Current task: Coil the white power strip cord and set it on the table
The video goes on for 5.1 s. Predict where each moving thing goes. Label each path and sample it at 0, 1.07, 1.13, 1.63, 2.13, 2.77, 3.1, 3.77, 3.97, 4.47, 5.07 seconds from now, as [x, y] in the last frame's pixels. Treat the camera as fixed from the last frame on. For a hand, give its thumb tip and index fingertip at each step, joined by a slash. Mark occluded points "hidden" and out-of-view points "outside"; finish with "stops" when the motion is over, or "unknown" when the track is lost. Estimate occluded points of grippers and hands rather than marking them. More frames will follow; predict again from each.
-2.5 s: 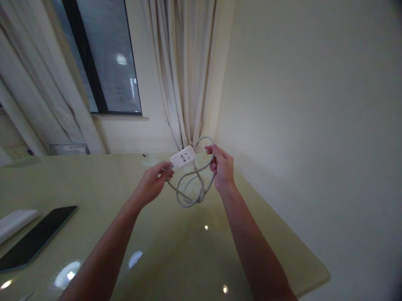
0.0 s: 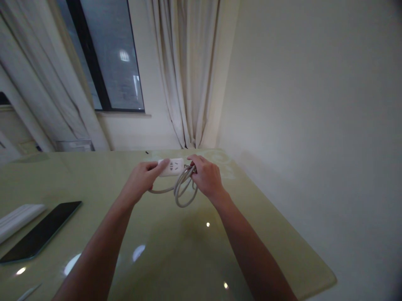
white power strip with cord: [173, 167] [195, 195] [198, 197] [173, 180] [172, 175] [179, 229] [194, 205] [203, 176] [202, 182] [196, 193] [194, 203]
left hand: [170, 164]/[165, 174] [187, 183]/[188, 186] [190, 195]/[191, 188] [175, 165]/[179, 160] [164, 157]/[163, 154] [161, 150]/[159, 157] [145, 145]/[147, 150] [145, 153]/[144, 166] [140, 148]/[143, 158] [154, 149]/[155, 157] [170, 156]/[170, 161]
right hand: [191, 168]/[186, 161] [187, 172]/[183, 172] [187, 172]/[184, 170] [178, 184]/[182, 170] [199, 179]/[196, 181] [149, 228]/[153, 222] [175, 170]/[171, 172] [216, 143]/[215, 149] [207, 148]/[213, 156] [190, 156]/[191, 162] [186, 159]/[190, 157]

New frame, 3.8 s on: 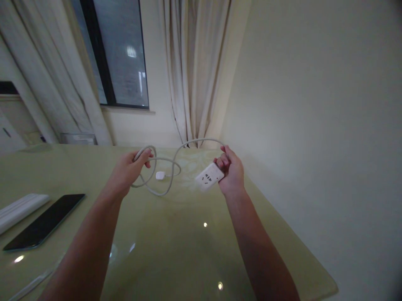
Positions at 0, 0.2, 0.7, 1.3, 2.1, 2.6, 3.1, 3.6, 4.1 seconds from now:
white power strip with cord: [209, 176] [207, 183] [201, 193] [199, 203] [202, 204] [199, 203] [197, 210] [222, 236] [202, 221]
left hand: [152, 150]/[149, 163] [147, 145]/[149, 155] [161, 146]/[161, 155] [177, 154]/[176, 160] [160, 153]/[159, 159] [169, 172]/[168, 173] [181, 165]/[182, 171] [194, 178]/[194, 180] [217, 200]/[218, 204]
right hand: [223, 144]/[221, 150] [213, 149]/[219, 157] [197, 156]/[196, 162] [192, 158]/[195, 157] [205, 175]/[207, 173] [204, 165]/[202, 160] [215, 149]/[220, 151] [231, 139]/[230, 151] [233, 136]/[230, 151]

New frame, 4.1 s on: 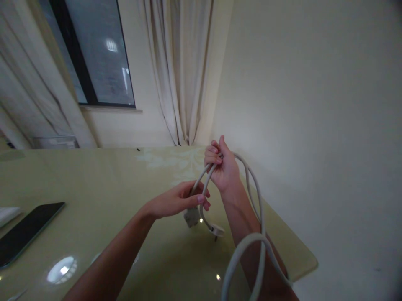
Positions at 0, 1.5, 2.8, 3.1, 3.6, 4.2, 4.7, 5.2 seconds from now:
white power strip with cord: [192, 217] [152, 191] [128, 177] [125, 177] [120, 175] [100, 180] [113, 182] [129, 182]
left hand: [207, 194]/[209, 198] [131, 145]/[137, 150] [75, 135]/[86, 140] [74, 140]/[78, 143] [58, 136]/[66, 140] [51, 136]/[56, 139] [78, 132]/[84, 139] [101, 135]/[108, 140]
right hand: [220, 129]/[217, 145] [155, 211]/[143, 175] [209, 170]/[208, 163] [213, 195]/[206, 196] [221, 189]/[216, 180] [220, 200]/[220, 197] [170, 187]/[169, 189] [162, 208]/[162, 204]

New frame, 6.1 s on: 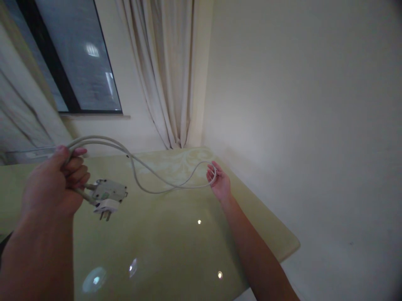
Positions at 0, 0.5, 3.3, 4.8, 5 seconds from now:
white power strip with cord: [110, 191] [104, 191] [128, 201] [164, 202] [166, 199]
left hand: [72, 150]/[82, 154] [58, 150]/[70, 155] [142, 158]/[140, 169] [197, 217]/[196, 211] [197, 208]/[196, 208]
right hand: [213, 172]/[213, 164] [212, 167]/[211, 169] [223, 165]/[217, 171] [219, 164]/[220, 177] [223, 164]/[222, 178]

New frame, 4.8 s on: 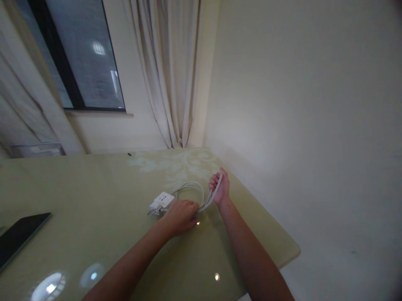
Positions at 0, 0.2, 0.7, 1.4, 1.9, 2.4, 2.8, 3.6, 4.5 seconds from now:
white power strip with cord: [163, 201] [165, 199] [158, 211] [173, 201] [194, 171] stops
left hand: [196, 218]/[195, 213] [196, 210]/[194, 209] [175, 168]/[174, 182] [172, 173]/[173, 180] [167, 187]/[170, 189] [166, 189]/[167, 192] [162, 207]/[168, 205] [165, 211]/[168, 216] [171, 211]/[168, 221]
right hand: [220, 166]/[220, 179] [224, 166]/[223, 180] [203, 173]/[203, 168] [194, 172]/[196, 179] [211, 164]/[216, 166] [169, 191]/[171, 178] [161, 211]/[160, 204] [161, 209]/[165, 207] [203, 168]/[205, 163]

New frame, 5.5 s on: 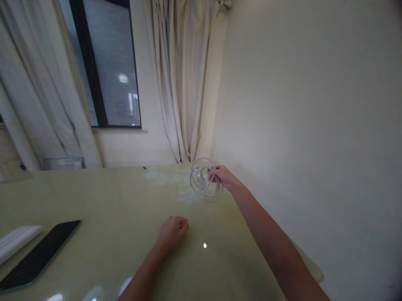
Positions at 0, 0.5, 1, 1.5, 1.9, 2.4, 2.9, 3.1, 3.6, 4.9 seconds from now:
white power strip with cord: [200, 181] [160, 203] [174, 205] [176, 204] [163, 183] [143, 177] [169, 203] [177, 189] [185, 191] [233, 142]
left hand: [185, 222]/[181, 232] [169, 202]/[174, 208] [168, 190]/[178, 190] [178, 180]/[179, 190] [150, 160]/[149, 173] [132, 155]/[133, 170] [185, 178]/[179, 186] [188, 187]/[181, 194] [181, 177]/[173, 185] [101, 132]/[111, 131]
right hand: [206, 172]/[208, 173] [185, 169]/[188, 176] [197, 173]/[198, 177] [184, 182]/[186, 173] [200, 169]/[192, 162] [206, 182]/[200, 181] [186, 171]/[186, 157] [188, 174]/[185, 171] [189, 172]/[191, 177] [252, 127]/[241, 135]

